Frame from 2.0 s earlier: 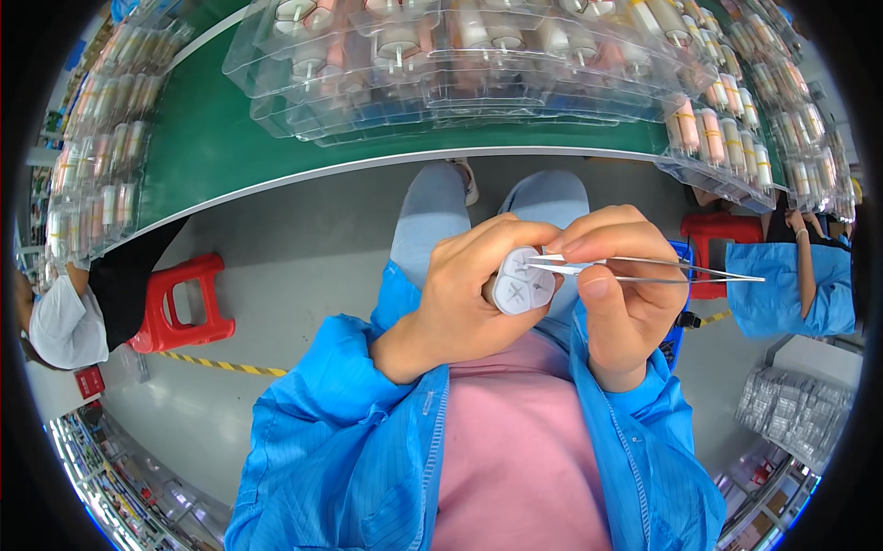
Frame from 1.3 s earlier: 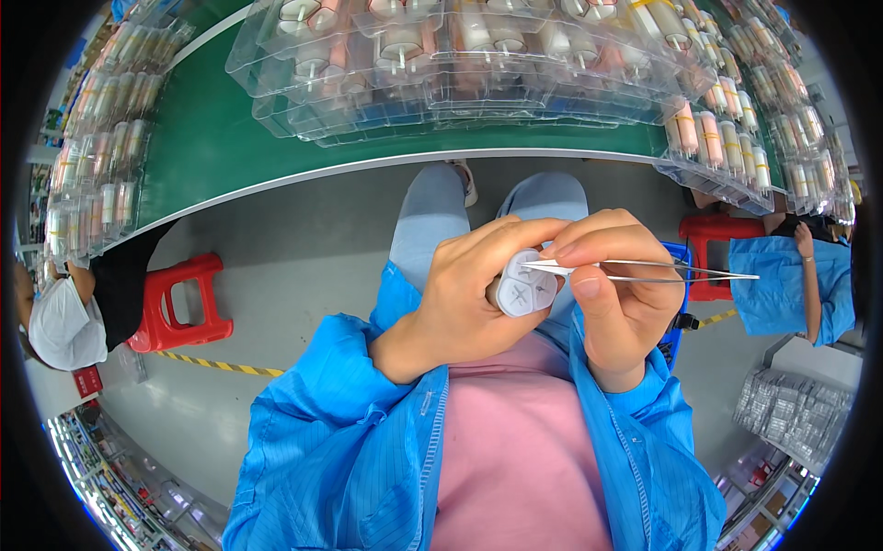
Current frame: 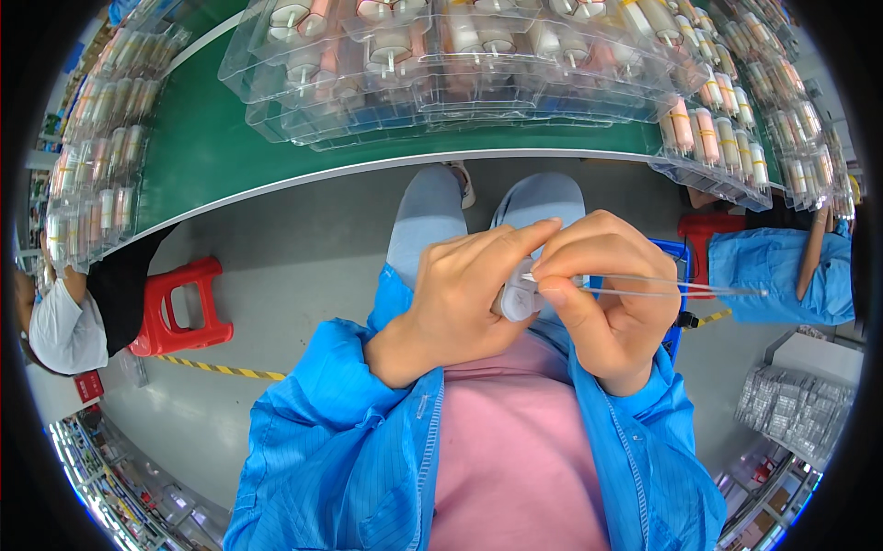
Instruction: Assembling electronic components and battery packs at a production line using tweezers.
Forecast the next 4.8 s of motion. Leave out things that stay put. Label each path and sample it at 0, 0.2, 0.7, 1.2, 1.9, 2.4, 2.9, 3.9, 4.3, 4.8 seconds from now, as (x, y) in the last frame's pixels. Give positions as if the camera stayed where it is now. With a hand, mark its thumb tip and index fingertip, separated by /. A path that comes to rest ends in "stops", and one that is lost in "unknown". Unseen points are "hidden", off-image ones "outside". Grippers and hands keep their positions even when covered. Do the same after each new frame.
metal tweezers with white tips: (646, 287) (626, 302) (636, 307) (634, 264) (625, 273) (624, 274) (625, 272) (628, 270) (630, 270) (627, 284)
rubber-banded bundle of three cylinders: (519, 291) (515, 285) (508, 277) (518, 262) stops
left hand: (540, 289)/(557, 225) (535, 280)/(550, 229) (543, 287)/(545, 241) (558, 282)/(522, 226) (551, 269)/(546, 227) (553, 268)/(548, 228) (548, 267)/(545, 223) (549, 265)/(547, 221) (553, 266)/(548, 223) (544, 267)/(543, 223)
right hand: (537, 285)/(544, 272) (536, 289)/(545, 268) (559, 327)/(564, 281) (578, 271)/(572, 241) (547, 279)/(554, 255) (546, 280)/(553, 256) (557, 280)/(559, 257) (553, 277)/(556, 258) (558, 274)/(561, 258) (538, 280)/(549, 260)

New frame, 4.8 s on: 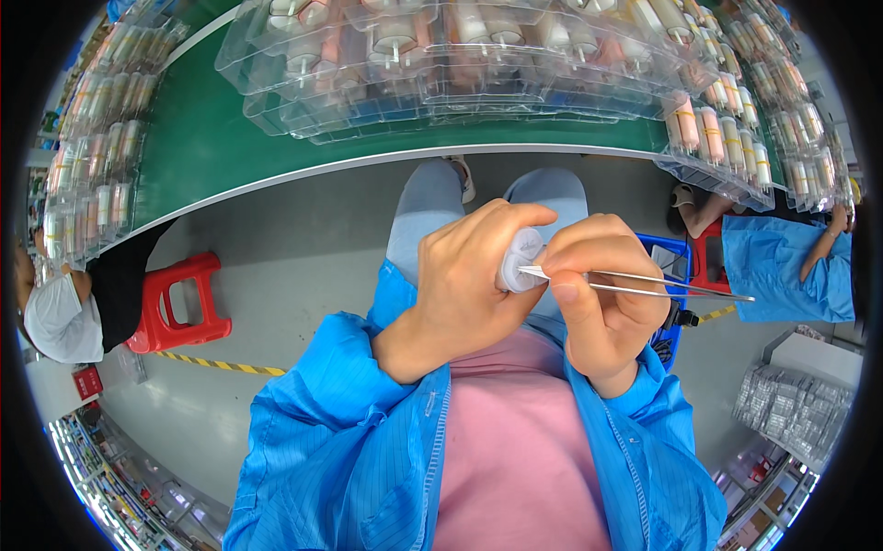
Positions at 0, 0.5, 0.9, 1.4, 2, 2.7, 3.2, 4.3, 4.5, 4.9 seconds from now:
metal tweezers with white tips: (635, 284) (646, 254) (644, 259) (639, 261) (638, 259) (637, 257) (642, 268) (649, 275) (644, 279) (649, 245)
rubber-banded bundle of three cylinders: (520, 260) (522, 269) (516, 270) (518, 277) (518, 277) (520, 278) (519, 280) (516, 272) (512, 265) (525, 261)
left hand: (549, 264)/(549, 220) (531, 260)/(541, 217) (539, 268)/(552, 212) (548, 285)/(561, 221) (545, 284)/(562, 219) (548, 285)/(562, 221) (546, 284)/(559, 219) (536, 271)/(550, 224) (536, 275)/(546, 223) (538, 296)/(547, 208)
right hand: (545, 278)/(556, 259) (537, 274)/(545, 262) (575, 269)/(574, 242) (562, 273)/(564, 248) (561, 268)/(565, 247) (562, 266)/(567, 248) (550, 265)/(556, 251) (585, 285)/(587, 255) (576, 289)/(578, 257) (611, 246)/(599, 218)

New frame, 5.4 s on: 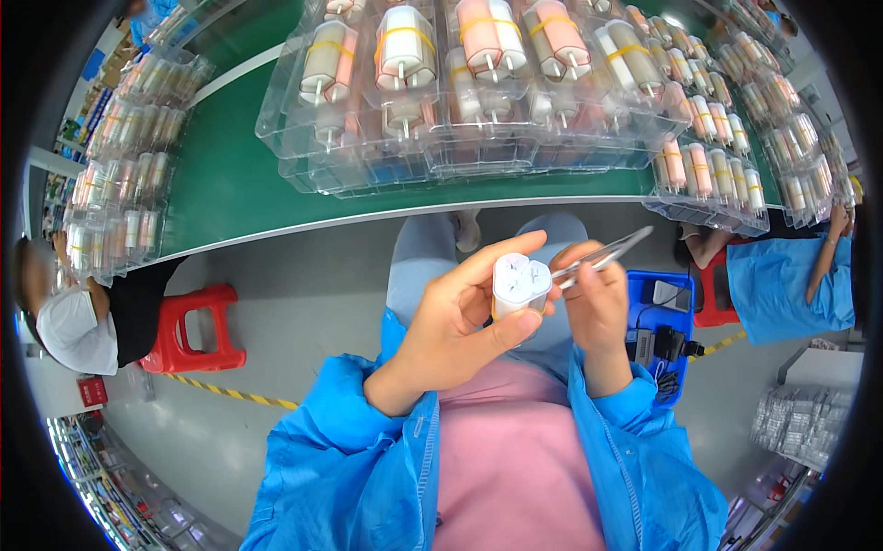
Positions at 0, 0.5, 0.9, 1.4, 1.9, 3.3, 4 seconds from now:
metal tweezers with white tips: (602, 256) (567, 258) (541, 276) (556, 267) (553, 268) (642, 311) (618, 300)
rubber-banded bundle of three cylinders: (519, 288) (525, 307) (400, 307) outside outside hidden hidden
rubber-banded bundle of three cylinders: hidden hidden hidden hidden hidden (511, 301) (518, 330)
left hand: (542, 318)/(538, 235) (524, 311)/(553, 229) (331, 285)/(441, 127) outside outside (541, 303)/(528, 285) (538, 354)/(543, 322)
right hand: (589, 264)/(562, 261) (547, 265)/(534, 270) (548, 266)/(535, 268) (554, 265)/(541, 270) (551, 265)/(538, 268) (613, 330)/(590, 294) (551, 330)/(548, 300)

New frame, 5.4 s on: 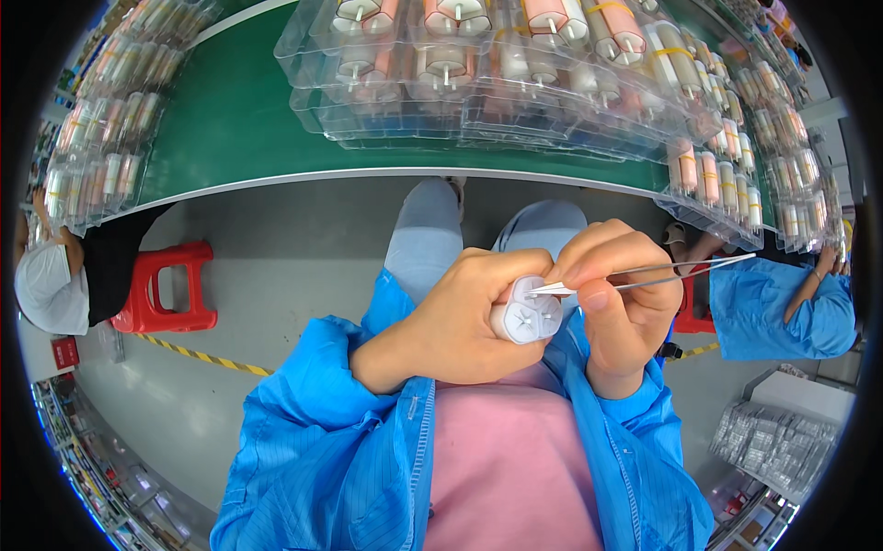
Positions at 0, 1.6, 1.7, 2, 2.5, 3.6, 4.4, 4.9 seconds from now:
metal tweezers with white tips: (643, 275) (641, 325) (637, 329) (682, 289) (648, 300) (629, 298) (629, 299) (638, 318)
rubber-banded bundle of three cylinders: (527, 310) (520, 307) (519, 307) (525, 311) (524, 290) (520, 279) stops
left hand: (543, 336)/(543, 311) (523, 309)/(526, 288) (521, 308)/(525, 288) (531, 315)/(532, 300) (541, 319)/(552, 279) (552, 290)/(540, 263) (547, 289)/(534, 269) (534, 286)/(526, 269)
right hand: (573, 294)/(574, 272) (535, 310)/(551, 296) (534, 310)/(550, 297) (641, 299)/(630, 269) (598, 309)/(591, 275) (546, 303)/(558, 281) (543, 300)/(554, 287) (529, 309)/(543, 296)

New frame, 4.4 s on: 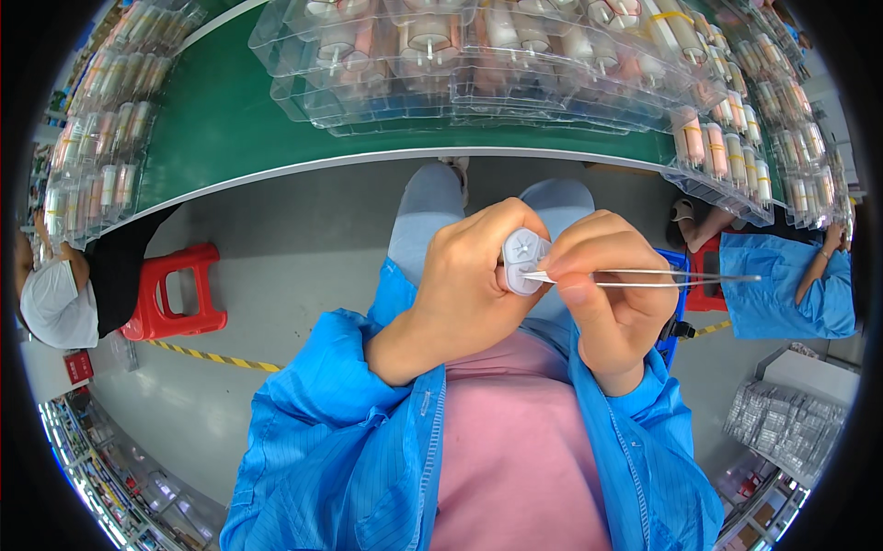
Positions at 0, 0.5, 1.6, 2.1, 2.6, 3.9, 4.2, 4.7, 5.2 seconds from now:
metal tweezers with white tips: (640, 278) (651, 298) (647, 265) (648, 266) (656, 285) (657, 285) (649, 279) (650, 260) (647, 254)
rubber-banded bundle of three cylinders: (523, 262) (523, 264) (530, 285) (531, 289) (529, 287) (524, 263) (523, 252) (530, 252) (528, 267)
left hand: (554, 270)/(539, 249) (540, 267)/(530, 249) (556, 296)/(545, 274) (559, 301)/(545, 278) (547, 290)/(538, 271) (538, 266)/(529, 247) (551, 262)/(535, 211) (545, 278)/(544, 210) (554, 288)/(538, 238)
right hand: (548, 282)/(560, 267) (534, 292)/(549, 277) (562, 275)/(567, 250) (565, 276)/(572, 259) (549, 285)/(563, 268) (614, 305)/(606, 249) (611, 290)/(598, 245) (613, 268)/(602, 227) (615, 263)/(596, 230)

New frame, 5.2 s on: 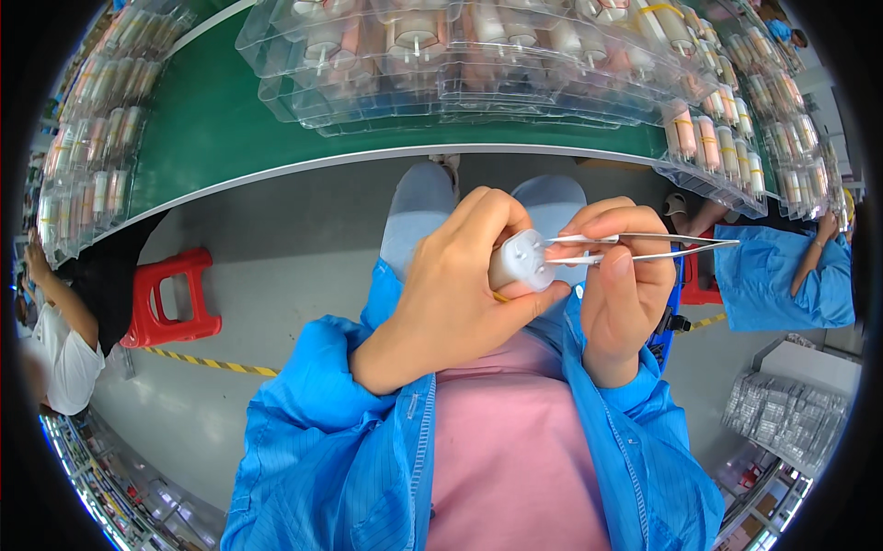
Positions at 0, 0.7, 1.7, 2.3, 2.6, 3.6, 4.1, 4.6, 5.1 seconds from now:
metal tweezers with white tips: (640, 248) (624, 274) (625, 272) (626, 265) (628, 274) (636, 258) stops
left hand: (547, 285)/(529, 234) (542, 262)/(527, 245) (543, 258)/(523, 249) (538, 259)/(520, 250) (535, 255)/(519, 247) (545, 267)/(527, 256) (548, 280)/(536, 261) (546, 280)/(534, 260) (556, 279)/(536, 265)
right hand: (608, 257)/(588, 225) (549, 284)/(553, 256) (546, 278)/(553, 254) (549, 271)/(552, 256) (538, 271)/(547, 256) (583, 268)/(578, 246) (561, 275)/(566, 248) stops

